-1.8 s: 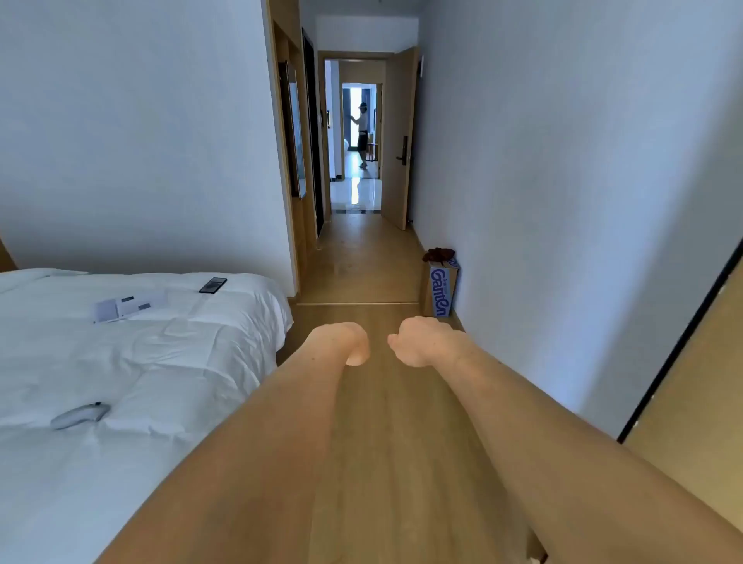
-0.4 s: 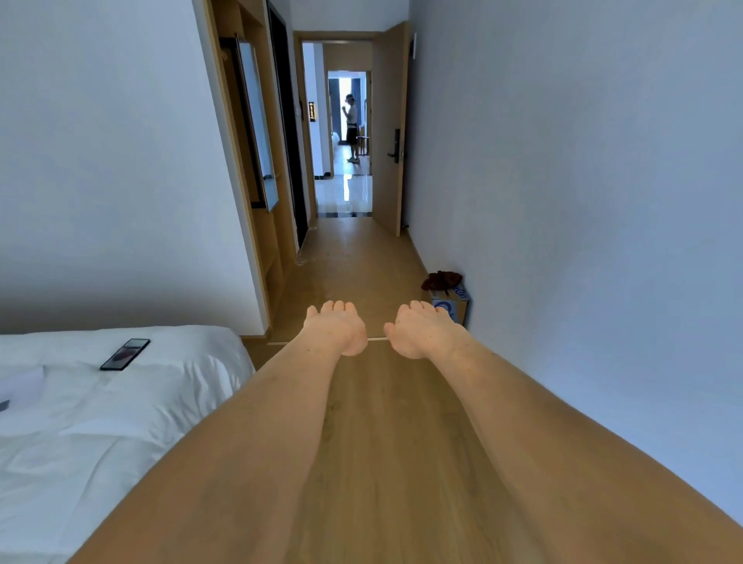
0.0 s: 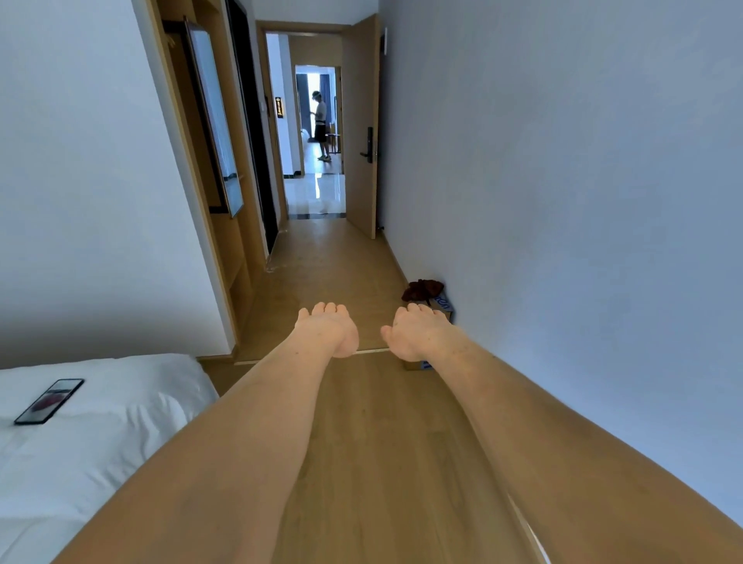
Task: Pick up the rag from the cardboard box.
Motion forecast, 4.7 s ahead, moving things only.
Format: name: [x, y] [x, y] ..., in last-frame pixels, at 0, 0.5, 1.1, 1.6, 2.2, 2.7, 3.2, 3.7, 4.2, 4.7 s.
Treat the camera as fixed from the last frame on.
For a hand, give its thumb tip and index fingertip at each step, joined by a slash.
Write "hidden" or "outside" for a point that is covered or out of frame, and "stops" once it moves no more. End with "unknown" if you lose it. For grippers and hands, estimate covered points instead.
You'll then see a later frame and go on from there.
left hand: [343, 329]/[337, 303] [380, 265]/[371, 252] [384, 239]/[375, 229] [373, 214]/[369, 206] [396, 215]/[393, 209] [411, 224]/[407, 220] [415, 244]/[413, 243] [417, 273]/[416, 271] [416, 290]/[424, 282] [416, 295]/[423, 287]
right hand: [386, 326]/[400, 312] [399, 264]/[408, 259] [397, 238]/[405, 236] [386, 214]/[395, 214] [406, 214]/[414, 215] [422, 222]/[425, 225] [420, 242]/[426, 245] [420, 273]/[427, 276] [417, 291]/[424, 286] [419, 295]/[424, 289]

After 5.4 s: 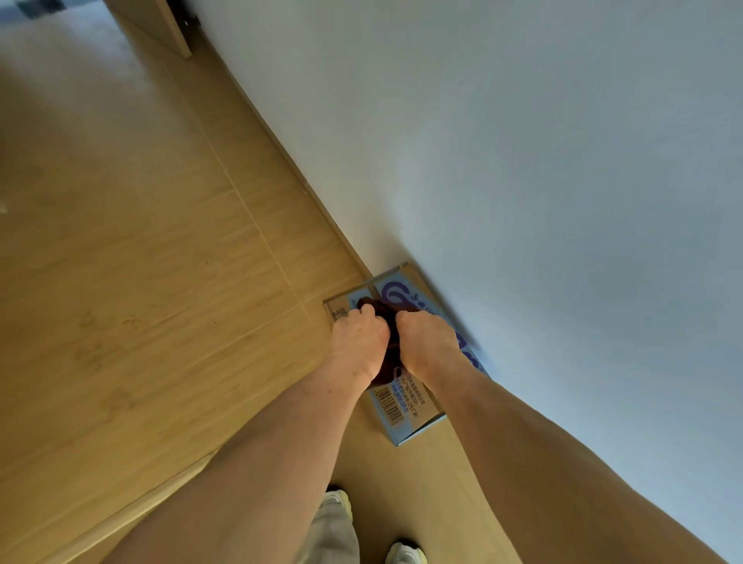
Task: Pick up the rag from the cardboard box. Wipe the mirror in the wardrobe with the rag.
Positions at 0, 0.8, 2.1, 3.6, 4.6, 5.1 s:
dark brown rag: [390, 338] outside hidden hidden hidden hidden

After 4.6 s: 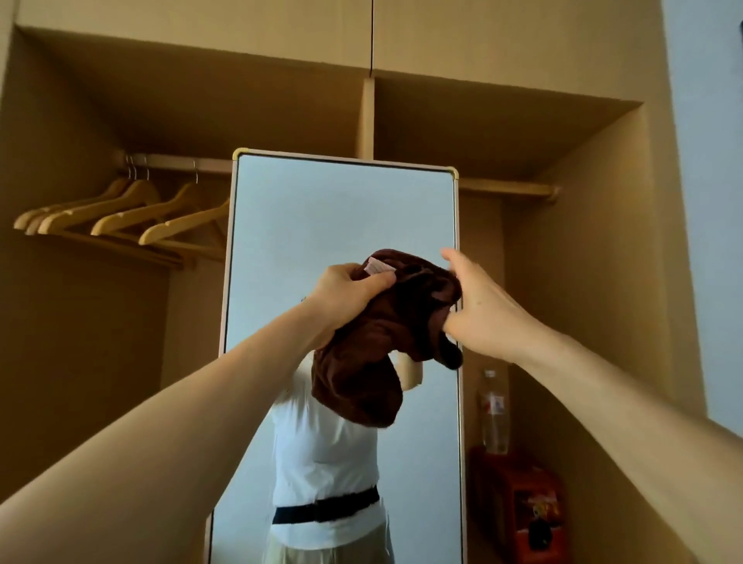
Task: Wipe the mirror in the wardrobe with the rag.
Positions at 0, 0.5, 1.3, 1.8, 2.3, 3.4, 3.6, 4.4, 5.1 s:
dark brown rag: [385, 329] [365, 317] [415, 333] [394, 245] [391, 251] [418, 205] [414, 228] [392, 207] [412, 204]
left hand: [396, 275]/[387, 285] [365, 240]/[368, 266] [403, 286]/[397, 293] [407, 204]/[386, 212] [406, 289]/[402, 242] [421, 215]/[421, 173] [413, 245]/[415, 202] [396, 228]/[392, 182] [414, 214]/[414, 172]
right hand: [422, 310]/[433, 243] [332, 344]/[380, 242] [407, 244]/[406, 237] [408, 241]/[413, 199] [387, 303]/[391, 240] [434, 219]/[426, 175] [422, 251]/[420, 204] [407, 231]/[400, 181] [411, 225]/[416, 181]

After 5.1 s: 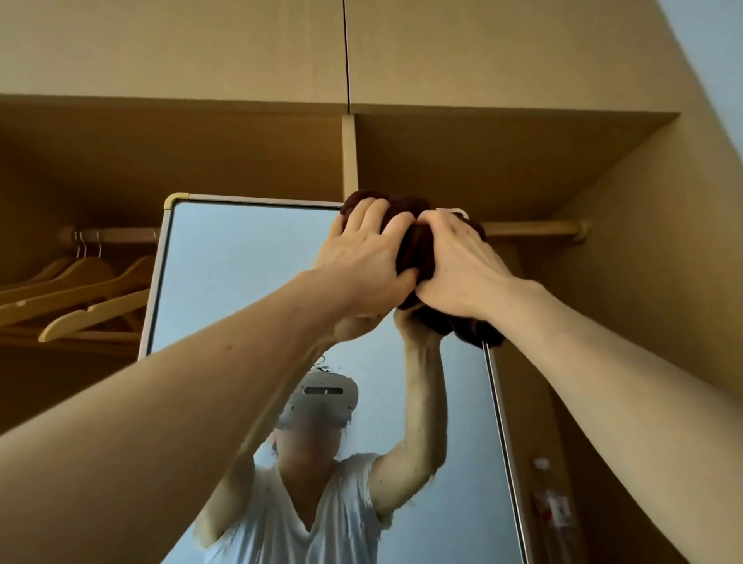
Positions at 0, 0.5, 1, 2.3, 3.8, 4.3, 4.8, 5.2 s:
dark brown rag: [414, 254] [410, 258] [348, 245] [354, 294] [388, 265] [333, 328] [302, 322] [282, 276]
left hand: [419, 266]/[412, 212] [410, 274]/[407, 219] [341, 255]/[338, 203] [347, 327]/[346, 272] [382, 290]/[377, 242] [326, 364]/[323, 307] [295, 363]/[289, 310] [276, 304]/[272, 259]
right hand: [416, 281]/[416, 223] [411, 287]/[413, 227] [344, 268]/[345, 211] [350, 339]/[357, 269] [386, 306]/[394, 241] [328, 381]/[333, 305] [303, 368]/[302, 301] [281, 314]/[288, 257]

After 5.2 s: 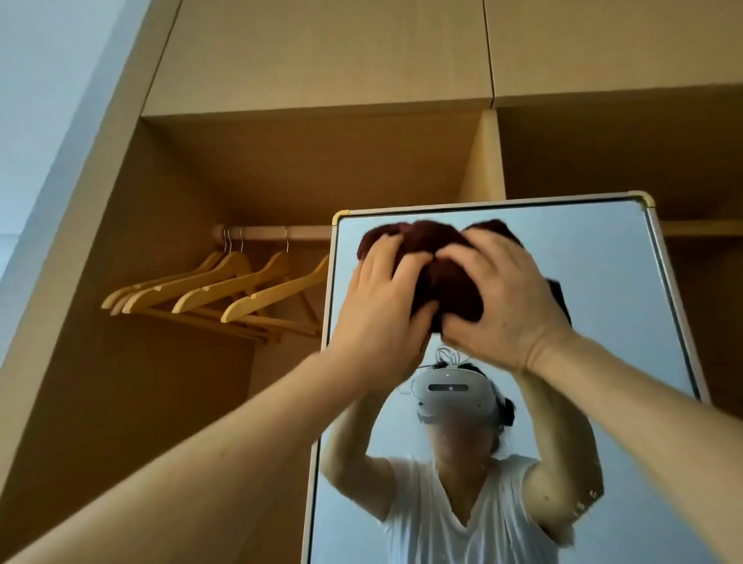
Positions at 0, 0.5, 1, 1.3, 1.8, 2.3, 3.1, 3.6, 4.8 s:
dark brown rag: [439, 273] [411, 274] [398, 292] [378, 309] [353, 262] [346, 246] [397, 247] [404, 250] [376, 346]
left hand: [433, 301]/[428, 255] [416, 295]/[409, 249] [345, 275]/[347, 294] [338, 274]/[361, 285] [293, 255]/[348, 283] [295, 269]/[320, 289] [318, 283]/[341, 320] [321, 284]/[348, 315] [329, 309]/[354, 314]
right hand: [440, 311]/[442, 254] [413, 307]/[414, 254] [410, 323]/[407, 266] [351, 361]/[361, 265] [336, 278]/[344, 227] [326, 247]/[339, 209] [374, 244]/[391, 213] [387, 247]/[391, 193] [343, 360]/[322, 318]

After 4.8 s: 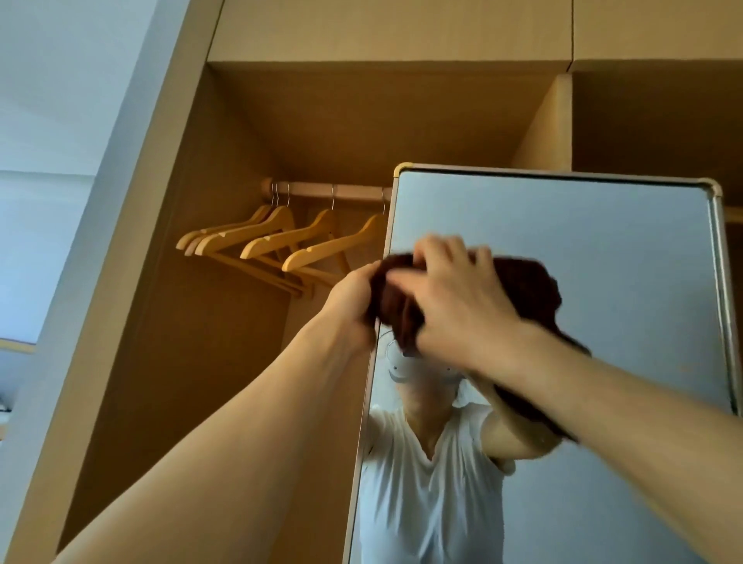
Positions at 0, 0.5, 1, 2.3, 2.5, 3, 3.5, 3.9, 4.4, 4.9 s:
dark brown rag: [435, 302] [463, 266] [526, 275] [554, 334] [595, 258] [556, 272] [535, 288] [608, 277] [626, 259] [636, 245]
left hand: [389, 265]/[409, 273] [387, 269]/[409, 293] [388, 263]/[399, 308] [382, 262]/[392, 305] [380, 260]/[390, 302] [379, 262]/[393, 304] [385, 265]/[401, 305] [383, 264]/[388, 308] [440, 286]/[387, 254] [621, 400]/[594, 284]
right hand: [404, 312]/[386, 272] [446, 272]/[429, 223] [507, 281]/[494, 231] [526, 350]/[512, 296] [577, 254]/[586, 205] [532, 282]/[540, 233] [510, 302]/[508, 250] [587, 280]/[584, 234] [606, 254]/[604, 212] [615, 240]/[624, 195]

